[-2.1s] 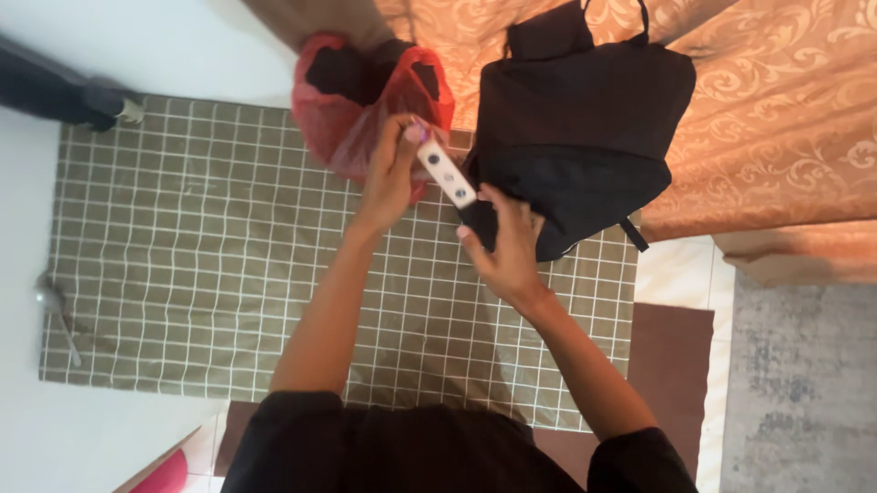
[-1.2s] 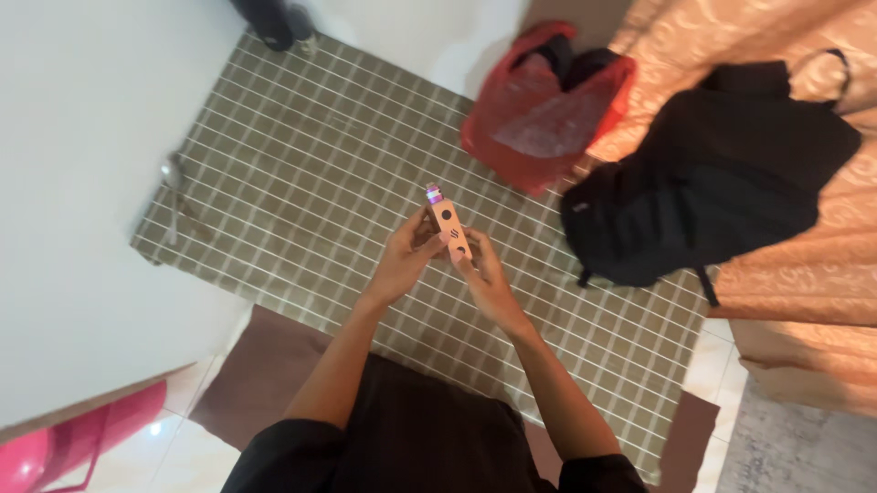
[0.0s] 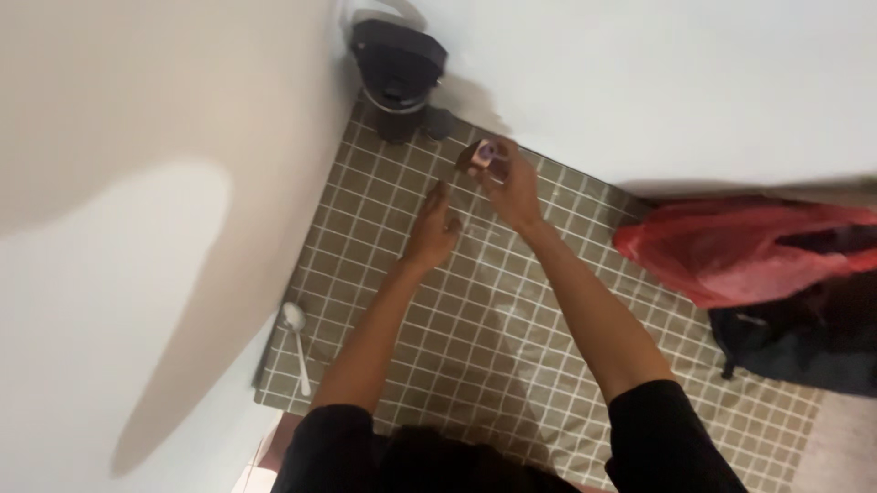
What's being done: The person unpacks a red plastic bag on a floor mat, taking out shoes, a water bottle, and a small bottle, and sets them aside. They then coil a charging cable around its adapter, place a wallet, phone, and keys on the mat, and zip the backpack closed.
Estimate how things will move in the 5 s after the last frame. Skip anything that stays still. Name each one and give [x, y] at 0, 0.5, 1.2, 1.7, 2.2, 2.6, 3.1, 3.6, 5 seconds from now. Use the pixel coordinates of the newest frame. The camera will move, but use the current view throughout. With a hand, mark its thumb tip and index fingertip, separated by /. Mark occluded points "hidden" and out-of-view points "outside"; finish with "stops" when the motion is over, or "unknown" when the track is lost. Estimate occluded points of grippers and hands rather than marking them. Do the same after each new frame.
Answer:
pink vape device: [484, 156] [465, 130] [459, 97] stops
left hand: [456, 219]/[444, 181] [452, 213]/[435, 172] [447, 218]/[429, 184] [535, 277]/[532, 234] [641, 340]/[641, 295] [749, 361]/[758, 326] [773, 323]/[774, 308] [772, 302]/[761, 295] [748, 285]/[767, 269]
right hand: [474, 174]/[489, 143] [458, 150]/[469, 121] [463, 165]/[487, 119] [586, 264]/[623, 230] [707, 361]/[751, 341] [787, 386]/[838, 365] [781, 370]/[819, 339] stops

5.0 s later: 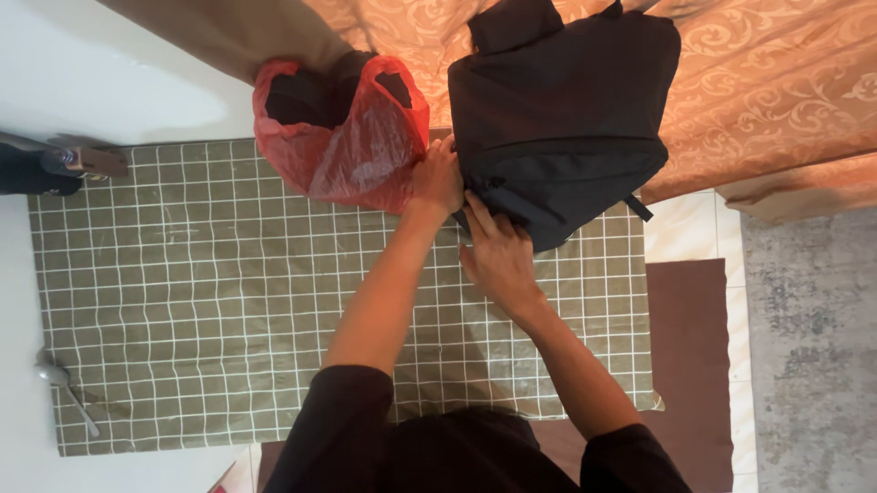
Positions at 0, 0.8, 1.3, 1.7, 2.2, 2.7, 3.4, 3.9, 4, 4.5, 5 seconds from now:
small dark perfume bottle: hidden hidden [433, 181] [397, 266] [323, 360] [150, 388] [114, 231] [143, 193] [141, 193] [114, 184] [113, 184]
left hand: [457, 180]/[466, 156] [455, 189]/[456, 155] [433, 183]/[411, 146] [374, 246]/[385, 208] [328, 316]/[330, 287] [157, 366]/[146, 330] [128, 261]/[114, 238] [188, 282]/[150, 251] stops
right hand: [466, 251]/[472, 206] [464, 252]/[463, 203] [452, 256]/[459, 208] [417, 284]/[428, 238] [354, 364]/[348, 324] [228, 350]/[210, 310] [161, 229]/[157, 208] [181, 196]/[188, 186] [179, 198]/[190, 192] [169, 190]/[157, 173] [163, 200]/[159, 171]

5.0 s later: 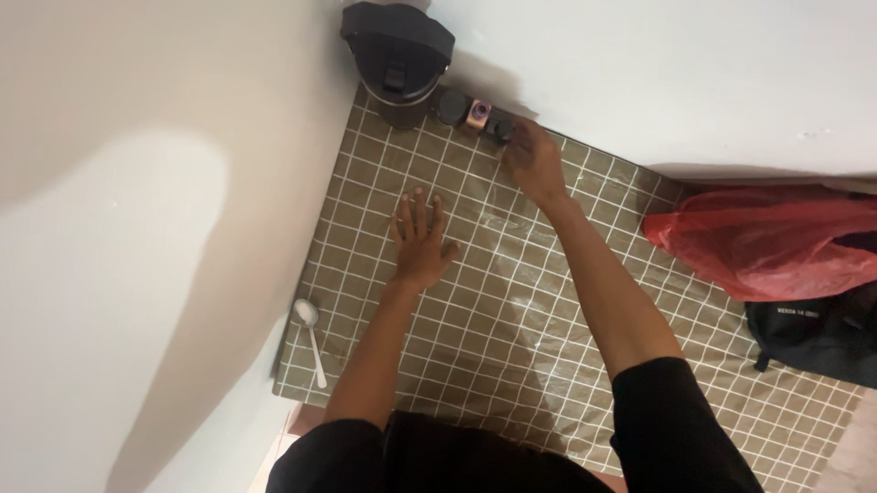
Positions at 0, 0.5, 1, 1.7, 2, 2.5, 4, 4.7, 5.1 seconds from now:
small dark perfume bottle: [502, 126] [530, 103] stops
white charging cable: hidden hidden hidden hidden hidden hidden hidden [819, 290] [864, 296]
black backpack: [819, 334] [819, 334] [819, 334] outside outside outside outside stops
left hand: [459, 246]/[436, 197] [487, 248]/[478, 211] [645, 320]/[663, 290] [822, 316]/outside [785, 320]/[822, 300] [826, 342]/[842, 332] [750, 267]/[751, 265] [816, 281]/[819, 272] [851, 314]/outside
right hand: [503, 153]/[516, 120] [560, 251]/[597, 216] [722, 357]/[778, 341] outside outside outside outside outside outside

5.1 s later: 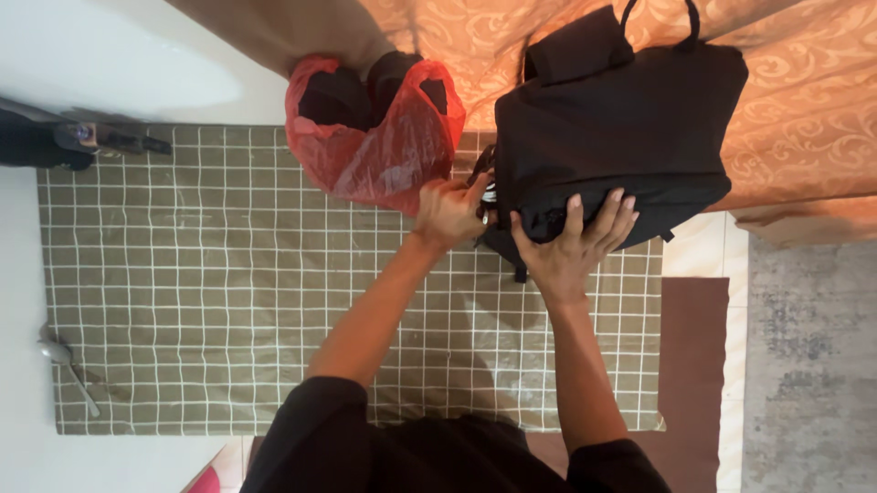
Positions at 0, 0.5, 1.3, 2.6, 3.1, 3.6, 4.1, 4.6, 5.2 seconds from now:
black charger adapter: [488, 196] [479, 193] [439, 267] [234, 387] [202, 338] [232, 353] [237, 333] [298, 360] [332, 366]
white charging cable: [488, 193] [482, 191] [428, 251] [235, 393] [239, 362] [273, 381] [297, 369] [350, 374] [426, 387]
black backpack: [614, 148] [611, 146] [582, 167] stops
left hand: [497, 213]/[488, 171] [481, 204]/[465, 179] [433, 288]/[413, 248] [211, 392]/[226, 356] [182, 339]/[177, 315] [228, 356]/[223, 327] [223, 344]/[248, 309] [286, 360]/[307, 328] [323, 351]/[346, 367]
right hand: [516, 215]/[578, 195] [521, 207]/[576, 193] [437, 293]/[472, 218] [261, 393]/[254, 370] [270, 373]/[252, 364] [319, 370]/[304, 367] [388, 383]/[377, 374] [479, 374]/[474, 373] [613, 358]/[631, 342]

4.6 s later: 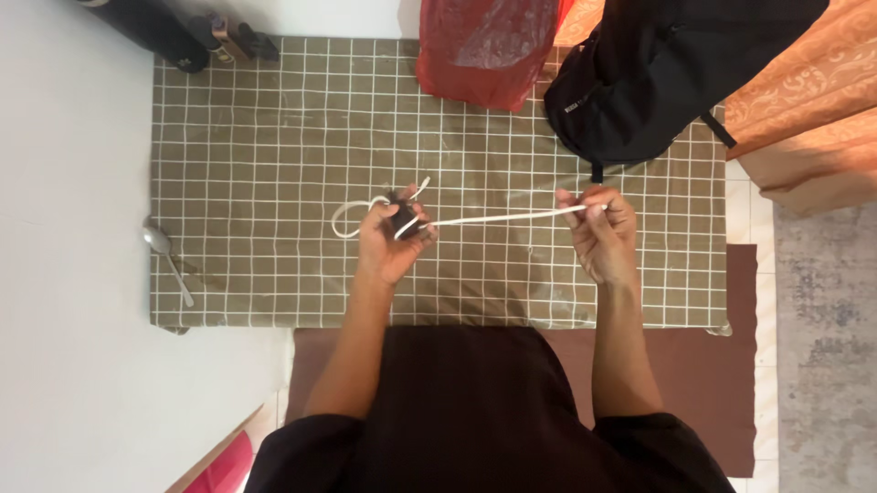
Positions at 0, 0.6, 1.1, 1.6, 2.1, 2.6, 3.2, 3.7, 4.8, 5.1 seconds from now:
black charger adapter: [401, 218] [427, 235] [451, 206] [441, 217] [411, 201] [436, 197] [448, 223] [441, 216] [433, 211] [432, 214]
white charging cable: [459, 220] [527, 239] [510, 244] [472, 256] [438, 230] [459, 232] [449, 218] [450, 223] [425, 220] [424, 224]
left hand: [395, 211]/[410, 192] [425, 212]/[435, 244] [464, 215]/[453, 180] [461, 214]/[452, 192] [384, 187]/[408, 180] [416, 191]/[436, 178] [438, 209]/[457, 203] [444, 215]/[424, 183] [409, 201]/[416, 187] [412, 202]/[414, 200]
right hand: [592, 204]/[587, 204] [726, 171]/[742, 155] [514, 220]/[530, 207] [461, 222]/[487, 195] [439, 243]/[447, 254] [437, 218]/[441, 233] [440, 244]/[439, 230] [452, 211]/[464, 212] [432, 251]/[440, 252] [432, 253]/[437, 254]

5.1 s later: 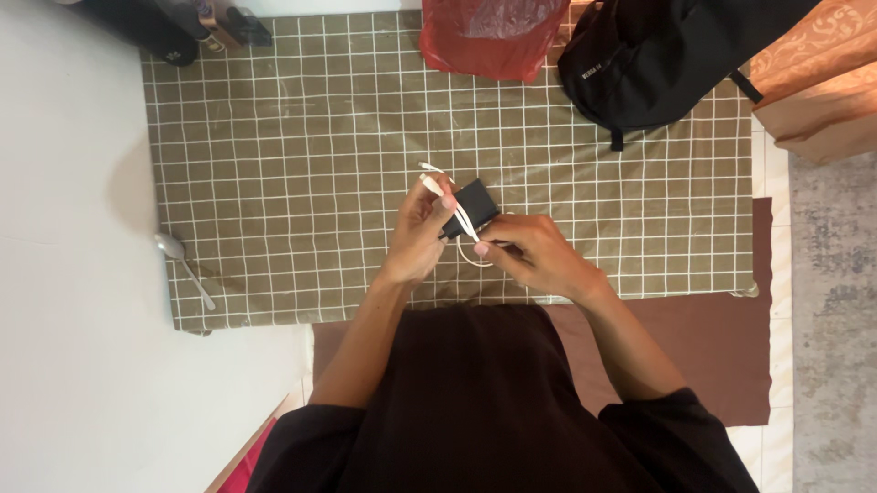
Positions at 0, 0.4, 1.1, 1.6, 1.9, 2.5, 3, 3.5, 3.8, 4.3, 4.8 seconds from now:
black charger adapter: [470, 208] [482, 224] [479, 208] [452, 202] [491, 244] [465, 198] [467, 197] [469, 194] [478, 192] [490, 243] [498, 237]
white charging cable: [463, 219] [468, 228] [484, 203] [442, 218] [488, 229] [466, 204] [459, 211] [467, 202] [474, 200] [471, 247] [496, 230]
left hand: [450, 198]/[450, 195] [467, 214]/[469, 203] [487, 219]/[483, 189] [427, 193]/[435, 180] [491, 247]/[490, 208] [455, 193]/[455, 178] [433, 187]/[458, 178] [438, 181]/[456, 173] [446, 183]/[459, 173] [472, 216]/[488, 196] [510, 239]/[499, 223]
right hand: [476, 250]/[479, 249] [480, 259]/[482, 255] [496, 231]/[478, 200] [477, 231]/[477, 227] [499, 219]/[515, 200] [484, 223]/[476, 207] [486, 223]/[488, 212] [480, 219]/[495, 208] [486, 222]/[496, 204] [504, 267]/[508, 254] [512, 213]/[511, 207]

